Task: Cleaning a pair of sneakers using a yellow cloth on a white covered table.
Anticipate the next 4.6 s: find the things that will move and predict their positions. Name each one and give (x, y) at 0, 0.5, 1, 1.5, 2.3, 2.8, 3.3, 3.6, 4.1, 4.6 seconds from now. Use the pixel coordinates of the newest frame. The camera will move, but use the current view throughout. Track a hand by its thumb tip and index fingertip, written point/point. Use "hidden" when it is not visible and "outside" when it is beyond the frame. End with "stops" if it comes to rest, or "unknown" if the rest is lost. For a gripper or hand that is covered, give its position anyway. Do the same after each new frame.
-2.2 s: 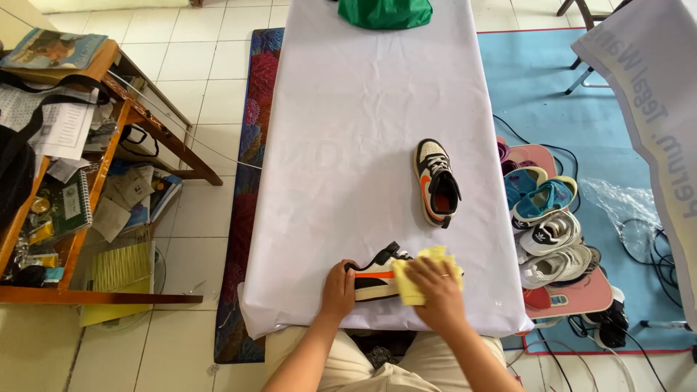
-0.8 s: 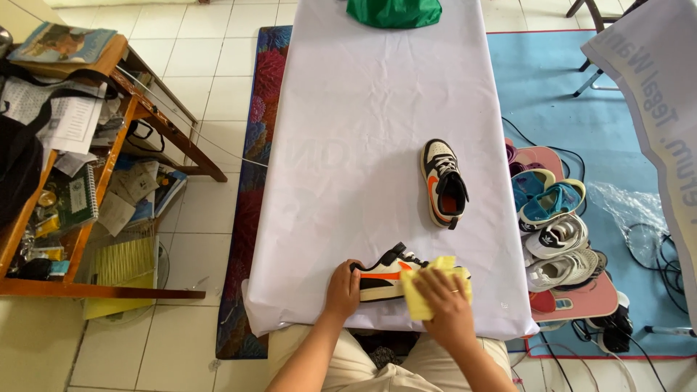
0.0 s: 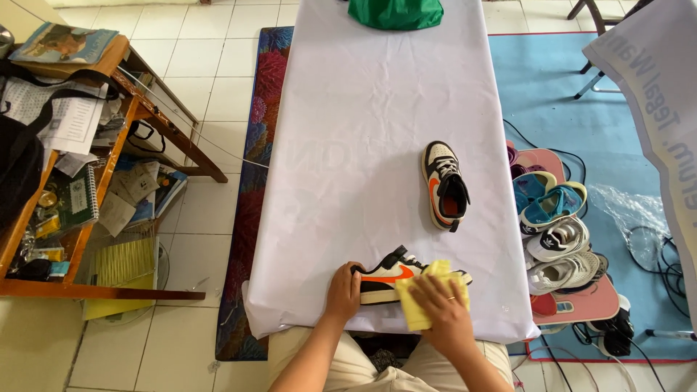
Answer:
yellow cloth: (429, 294) (388, 289) (436, 278) (403, 298) (394, 296) (424, 271) (417, 296) (446, 277) (409, 288) (437, 287)
left hand: (356, 271)/(364, 271) (355, 272)/(363, 273) (355, 271)/(363, 271) (355, 271)/(364, 271) (355, 272)/(363, 272) (354, 271)/(363, 270) (355, 271)/(363, 271) (355, 272)/(363, 271) (372, 285)/(364, 273) (376, 289)/(358, 249)
right hand: (424, 321)/(410, 289) (378, 318)/(365, 289) (429, 302)/(415, 271) (402, 326)/(382, 298) (394, 326)/(372, 300) (409, 290)/(407, 258) (412, 326)/(396, 291) (431, 294)/(430, 264) (405, 314)/(390, 282) (426, 312)/(417, 279)

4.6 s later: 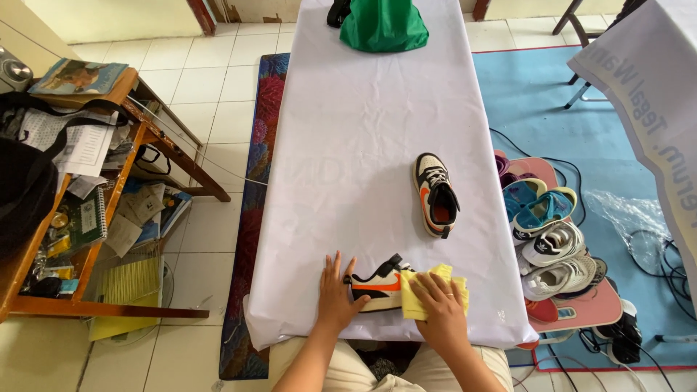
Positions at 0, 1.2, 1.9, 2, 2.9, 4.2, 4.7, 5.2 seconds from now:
yellow cloth: (431, 292) (415, 283) (393, 292) (412, 289) (408, 282) (403, 274) (401, 277) (435, 271)
left hand: (372, 295)/(354, 258) (364, 286)/(351, 262) stops
right hand: (422, 317)/(412, 284) (412, 308)/(402, 282) (389, 323)/(373, 294) (410, 315)/(395, 287) (398, 305)/(393, 279) (391, 295)/(387, 269) (389, 300)/(382, 274) (425, 288)/(422, 266)

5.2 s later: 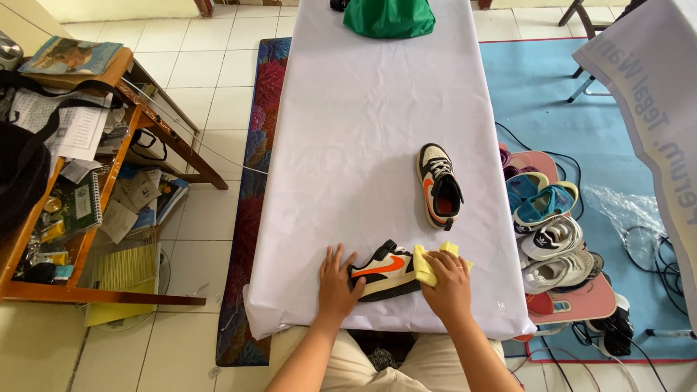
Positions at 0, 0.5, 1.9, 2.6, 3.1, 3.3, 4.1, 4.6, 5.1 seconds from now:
yellow cloth: (438, 264) (406, 272) (429, 266) (391, 268) (437, 261) (436, 256) (436, 261) (385, 282) (431, 253)
right hand: (427, 280)/(424, 258) (399, 297)/(393, 271) (416, 283)/(417, 259) (373, 288)/(373, 264) (429, 274)/(429, 255) (424, 265)/(429, 250) (429, 274)/(428, 254) (373, 311)/(367, 281) (420, 264)/(425, 248)

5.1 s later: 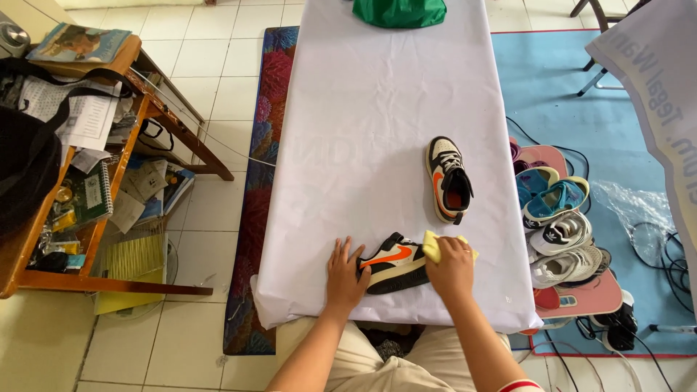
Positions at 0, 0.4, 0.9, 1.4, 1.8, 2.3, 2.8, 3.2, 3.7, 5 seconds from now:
yellow cloth: (440, 246) (404, 270) (417, 277) (462, 269) (413, 267) (454, 253) (378, 276) (442, 250) (381, 273) (437, 252)
black and white sneaker with orange swoosh: (405, 264) (410, 266) (420, 269) (423, 271) (408, 260) (404, 260) (407, 257) (402, 258) stops
left hand: (369, 267)/(364, 247) (370, 269)/(364, 247) (392, 300)/(375, 267) (399, 301)/(384, 260) (378, 288)/(364, 241) (388, 287)/(361, 248) (367, 266)/(361, 249) (387, 285)/(360, 248) (374, 274)/(360, 252) (388, 287)/(361, 251)
right hand: (429, 256)/(434, 240) (395, 297)/(386, 265) (401, 300)/(400, 271) (453, 285)/(453, 259) (398, 292)/(396, 257) (447, 272)/(449, 242) (368, 303)/(356, 271) (427, 264)/(432, 237) (374, 300)/(357, 271) (423, 269)/(426, 240)

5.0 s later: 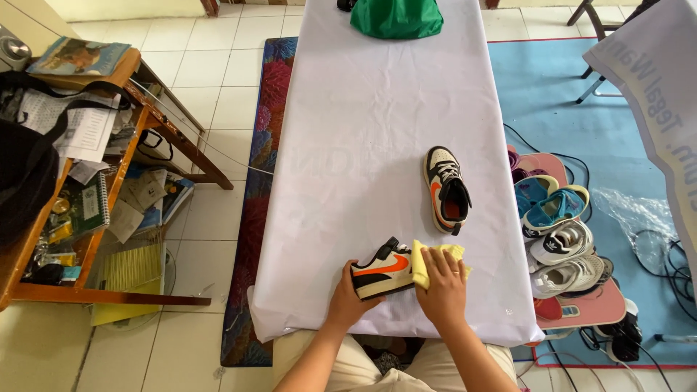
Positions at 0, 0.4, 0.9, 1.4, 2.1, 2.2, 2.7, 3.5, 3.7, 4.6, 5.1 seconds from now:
yellow cloth: (435, 264) (380, 278) (443, 259) (408, 270) (453, 273) (448, 272) (437, 277) (394, 280) (367, 298) (386, 288) (421, 259)
black and white sneaker with orange swoosh: (397, 269) (404, 268) (399, 270) (401, 273) (405, 279) (405, 279) (405, 287) (405, 275) (408, 275) (407, 276) (399, 268)
left hand: (385, 299)/(358, 262) (373, 289)/(359, 264) (384, 298)/(357, 261) (385, 299)/(357, 263) (384, 303)/(360, 259) (384, 303)/(360, 259) (385, 307)/(364, 265) (378, 298)/(360, 261) (373, 293)/(359, 262) (372, 295)/(358, 267) (384, 298)/(354, 256)
right hand: (421, 281)/(423, 251) (366, 307)/(359, 269) (431, 269)/(439, 246) (396, 295)/(388, 259) (426, 265)/(443, 277) (421, 265)/(435, 273) (426, 281)/(430, 267) (382, 304)/(377, 268) (368, 330)/(344, 298) (383, 317)/(362, 281) (409, 280)/(403, 249)

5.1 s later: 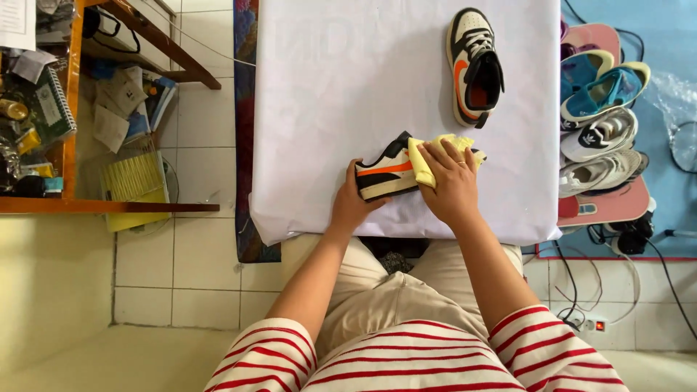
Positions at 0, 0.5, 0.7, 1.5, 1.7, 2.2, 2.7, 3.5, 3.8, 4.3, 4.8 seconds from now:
yellow cloth: (438, 157) (436, 160) (436, 161) (449, 161) (405, 169) (416, 175) (471, 153) (379, 186) (426, 185) (444, 159) (387, 187)
left hand: (394, 201)/(360, 158) (394, 202)/(360, 161) (393, 203)/(359, 161) (392, 205)/(361, 162) (387, 203)/(361, 162) (392, 207)/(366, 162) (396, 205)/(365, 161) (386, 200)/(368, 164) (395, 204)/(369, 165) (395, 203)/(366, 162) (377, 196)/(367, 167)
right hand: (423, 181)/(417, 146) (420, 182)/(416, 149) (420, 185)/(416, 151) (423, 183)/(434, 149) (384, 193)/(386, 157) (407, 206)/(400, 166) (461, 160)/(472, 142) (370, 218)/(351, 184) (413, 214)/(408, 174) (412, 182)/(426, 144) (376, 220)/(356, 186)

